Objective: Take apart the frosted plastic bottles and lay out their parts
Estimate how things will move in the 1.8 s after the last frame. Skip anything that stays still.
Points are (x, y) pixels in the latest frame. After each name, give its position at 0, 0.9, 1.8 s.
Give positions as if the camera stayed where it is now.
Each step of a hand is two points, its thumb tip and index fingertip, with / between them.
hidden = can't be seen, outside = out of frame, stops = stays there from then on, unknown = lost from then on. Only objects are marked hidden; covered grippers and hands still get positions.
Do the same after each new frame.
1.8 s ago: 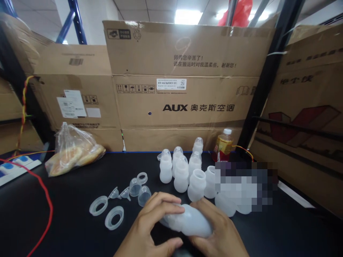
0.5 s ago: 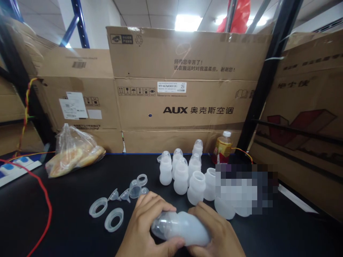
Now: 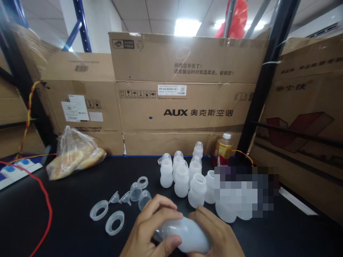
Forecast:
frosted plastic bottle body: (192, 236) (194, 231) (195, 224)
clear dome bottle cap: (160, 233) (156, 226) (170, 229)
translucent screw collar ring: (171, 231) (171, 224) (172, 222)
clear silicone bottle nipple: (162, 227) (161, 226) (172, 225)
left hand: (182, 243)/(182, 221) (178, 229)/(171, 216) (182, 237)/(169, 236)
right hand: (195, 245)/(187, 228) (195, 245)/(188, 228) (189, 230)/(188, 213)

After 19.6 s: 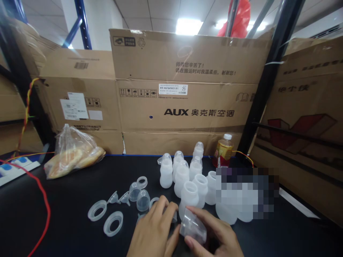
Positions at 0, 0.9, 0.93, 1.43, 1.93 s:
left hand: (167, 226)/(177, 214) (185, 240)/(188, 236) (186, 241)/(189, 236) (186, 245)/(185, 241) (186, 244)/(182, 238)
right hand: (186, 237)/(188, 211) (187, 242)/(185, 210) (187, 243)/(185, 209) (188, 245)/(185, 209) (189, 245)/(186, 210)

